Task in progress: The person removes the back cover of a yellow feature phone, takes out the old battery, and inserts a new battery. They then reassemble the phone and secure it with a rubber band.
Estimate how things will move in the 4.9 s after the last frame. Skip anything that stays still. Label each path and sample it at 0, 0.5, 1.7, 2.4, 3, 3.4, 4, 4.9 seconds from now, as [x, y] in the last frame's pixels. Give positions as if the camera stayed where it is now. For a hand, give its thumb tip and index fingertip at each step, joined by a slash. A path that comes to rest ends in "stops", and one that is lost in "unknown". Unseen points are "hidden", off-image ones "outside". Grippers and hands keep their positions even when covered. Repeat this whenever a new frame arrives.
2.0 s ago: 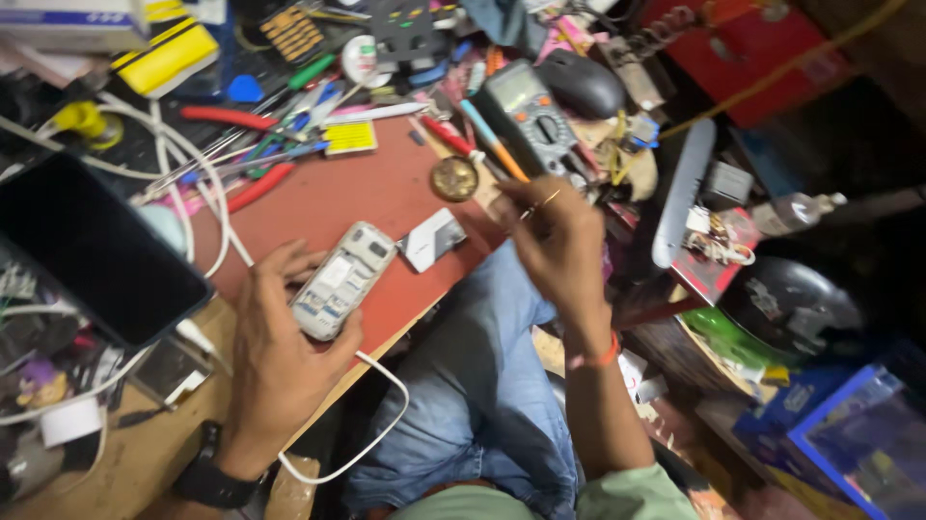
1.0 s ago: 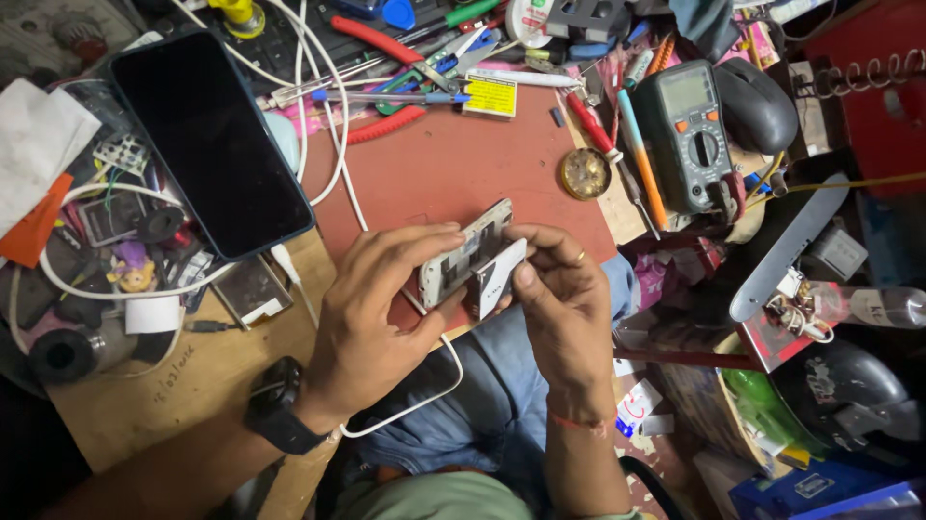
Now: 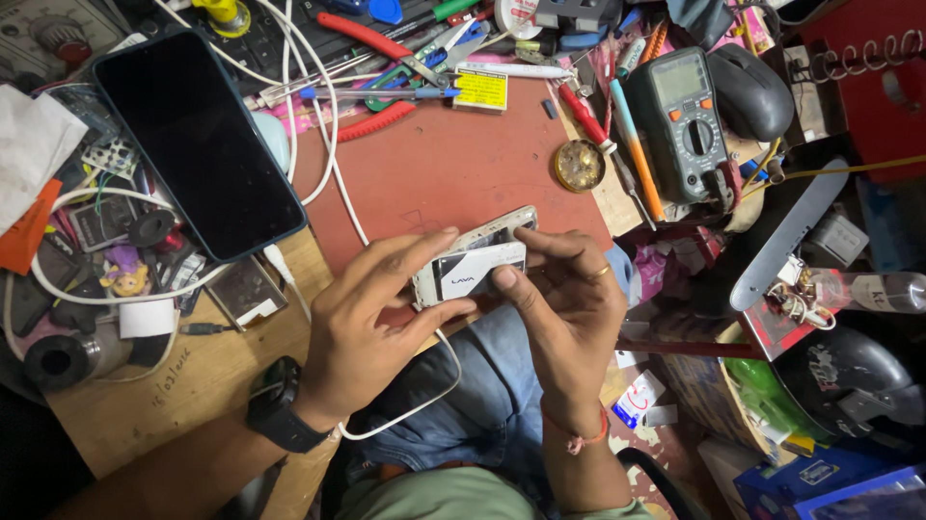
white feature phone without back cover: [475, 256] [462, 249] [477, 274] [482, 268] [444, 262] [378, 251] [343, 207] [403, 227]
white and black Lava battery: [479, 270] [461, 260] hidden [467, 278] [435, 274] [371, 277] [386, 264] [414, 240]
navy feature phone with yellow trim: outside outside outside outside outside outside outside [458, 71]
left hand: [466, 310]/[449, 228] [456, 298]/[435, 221] [444, 290]/[460, 230] [419, 270]/[447, 222] [446, 292]/[463, 253] [380, 263]/[400, 233] [357, 224]/[383, 204] [364, 205]/[426, 188]
right hand: [504, 273]/[523, 237] [473, 266]/[502, 224] [479, 293]/[495, 258] [499, 266]/[516, 221] [464, 278]/[464, 205] [457, 244]/[451, 191] [427, 50]/outside [468, 140]/[498, 89]

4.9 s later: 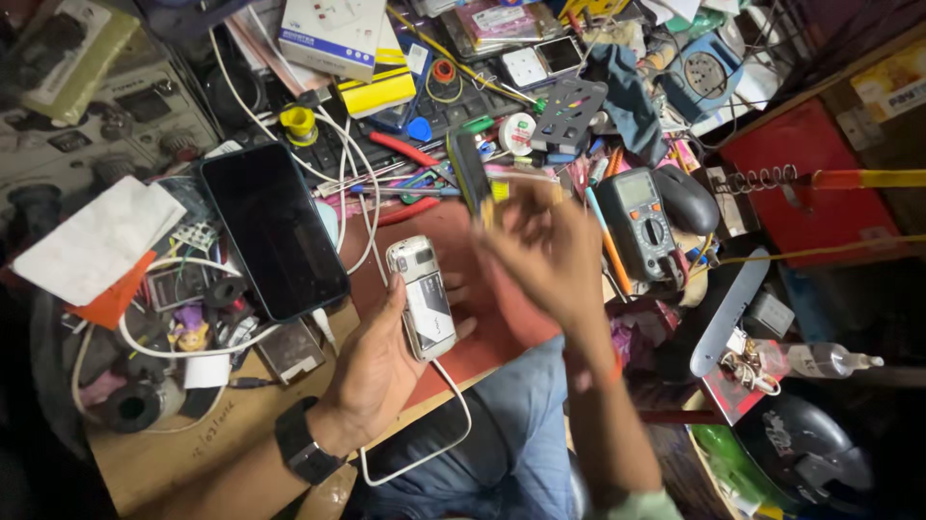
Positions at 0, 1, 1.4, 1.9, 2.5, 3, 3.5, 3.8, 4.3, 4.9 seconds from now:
white feature phone without back cover: [421, 296] [408, 301] [465, 346] [448, 321] [432, 332] [456, 321] [457, 306] stops
navy feature phone with yellow trim: [472, 176] [441, 318] [483, 360] [464, 335] [453, 347] [474, 336] [469, 324] stops
left hand: [391, 278]/[440, 264] [450, 339]/[463, 308] [473, 389]/[463, 332] [438, 348]/[443, 306] [420, 367]/[422, 318] [465, 359]/[463, 307] [466, 343]/[468, 305] stops
right hand: [479, 228]/[502, 191] [466, 339]/[474, 296] [484, 380]/[496, 321] [473, 348]/[479, 300] [480, 357]/[477, 312] [491, 347]/[485, 296] [473, 100]/[466, 88] [456, 75]/[445, 68] [483, 75]/[476, 55] [464, 73]/[457, 65]

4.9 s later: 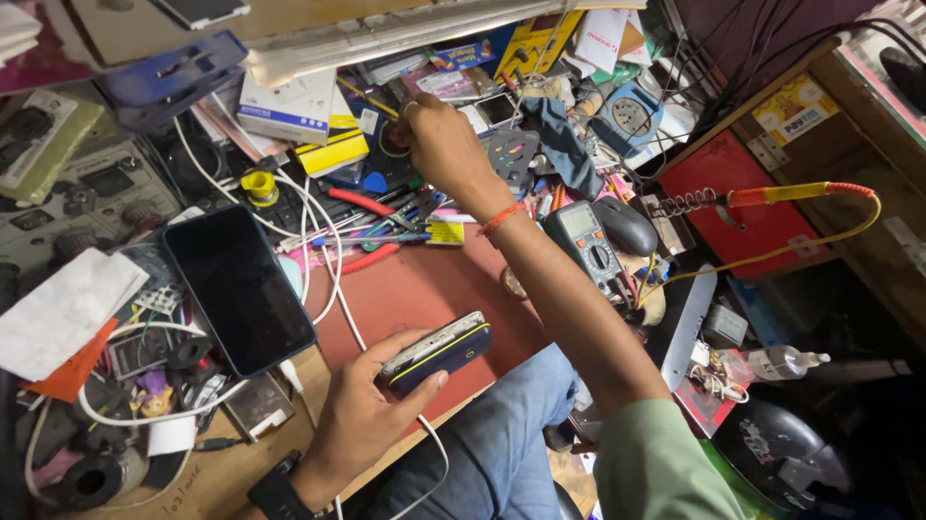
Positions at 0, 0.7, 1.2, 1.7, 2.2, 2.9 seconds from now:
white feature phone without back cover: [431, 344] [431, 342] [431, 341] [414, 329] [428, 350] [430, 347]
yellow rubber band: [394, 140] [397, 139] [433, 159] [483, 185] [558, 337] [446, 377]
left hand: [442, 378]/[441, 339] [442, 374]/[440, 337] [441, 374]/[439, 337] [428, 365]/[421, 324] [433, 384]/[428, 333] [438, 396]/[435, 337]
right hand: [415, 130]/[408, 123] [413, 136]/[412, 129] [423, 115]/[422, 104] [484, 195]/[489, 186] [551, 351]/[572, 342] [430, 420]/[456, 328]

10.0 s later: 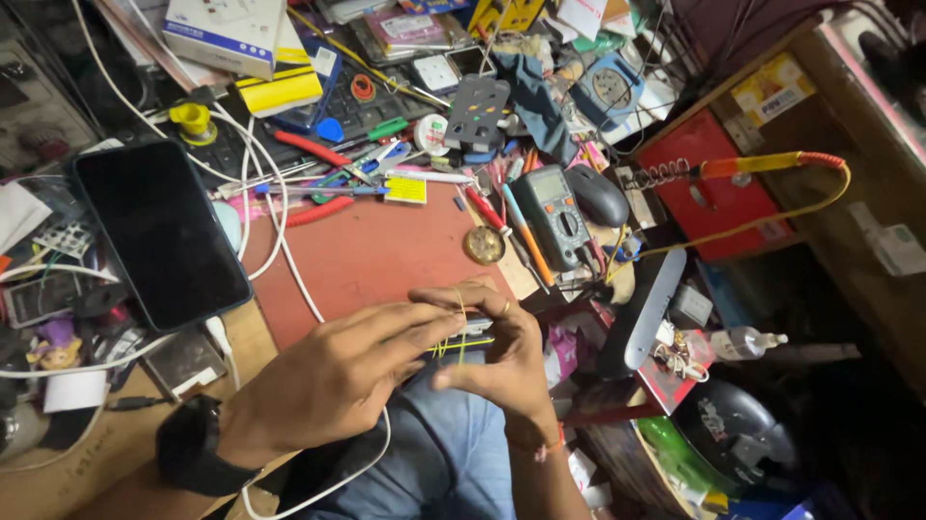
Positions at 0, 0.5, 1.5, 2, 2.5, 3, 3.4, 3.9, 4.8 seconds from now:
white feature phone without back cover: [460, 329] [437, 338] [392, 321] [375, 315] [408, 330] [417, 327] [427, 320] [427, 318] [411, 314]
navy feature phone with yellow trim: [451, 348] [436, 354] [388, 334] [370, 327] [398, 355] [427, 339] [434, 330] [441, 327] [424, 333]
yellow rubber band: [460, 334] [445, 339] hidden hidden hidden [422, 325] stops
left hand: [409, 370]/[456, 317] [402, 376]/[444, 310] [408, 328]/[416, 274] [353, 327]/[364, 278] [379, 358]/[405, 296] [396, 370]/[417, 290] [382, 374]/[422, 303] [380, 375]/[415, 311] [414, 334]/[422, 305]
right hand: [439, 388]/[437, 294] [425, 374]/[432, 314] [408, 323]/[409, 317] [389, 339]/[409, 327] [416, 342]/[429, 334] [429, 346]/[439, 334] [426, 339]/[438, 329] [410, 359]/[415, 348] [448, 348]/[477, 287]

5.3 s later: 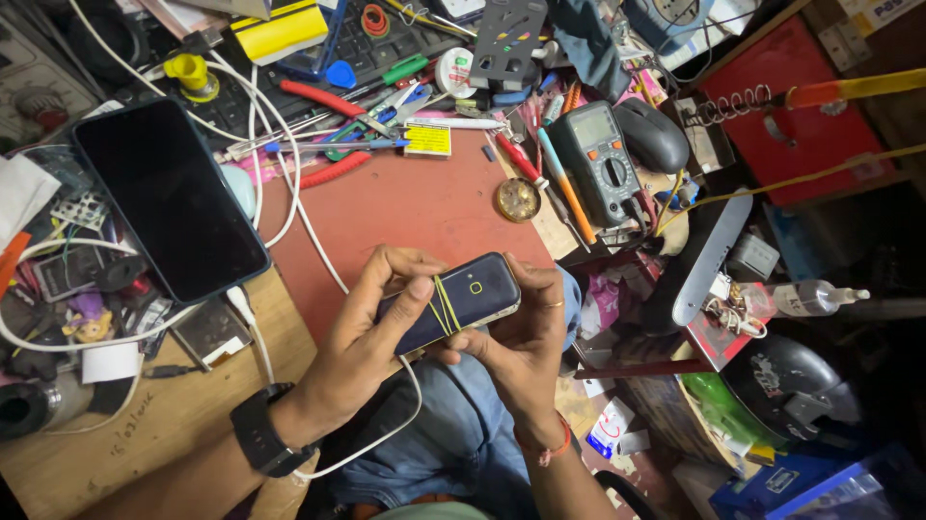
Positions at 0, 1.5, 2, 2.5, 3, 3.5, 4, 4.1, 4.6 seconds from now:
navy feature phone with yellow trim: [449, 303] [471, 287] [452, 317] [443, 306] [444, 306] [452, 299] [466, 296] [467, 295] [463, 304]
yellow rubber band: [443, 305] [468, 287] [450, 317] [443, 306] [444, 306] [454, 299] [468, 296] [469, 294] [463, 304]
left hand: [420, 286]/[437, 277] [453, 330]/[445, 258] [453, 350]/[456, 278] [446, 339]/[444, 263] [452, 341]/[445, 259] [463, 335]/[451, 258] [477, 334]/[468, 255] [474, 331]/[468, 250] [463, 337]/[462, 260]
right hand: [457, 337]/[509, 273] [494, 325]/[504, 249] [477, 351]/[485, 277] [463, 341]/[473, 272] [466, 338]/[472, 272] [472, 329]/[480, 263] [485, 323]/[492, 259] [484, 322]/[491, 258] [479, 329]/[488, 267]

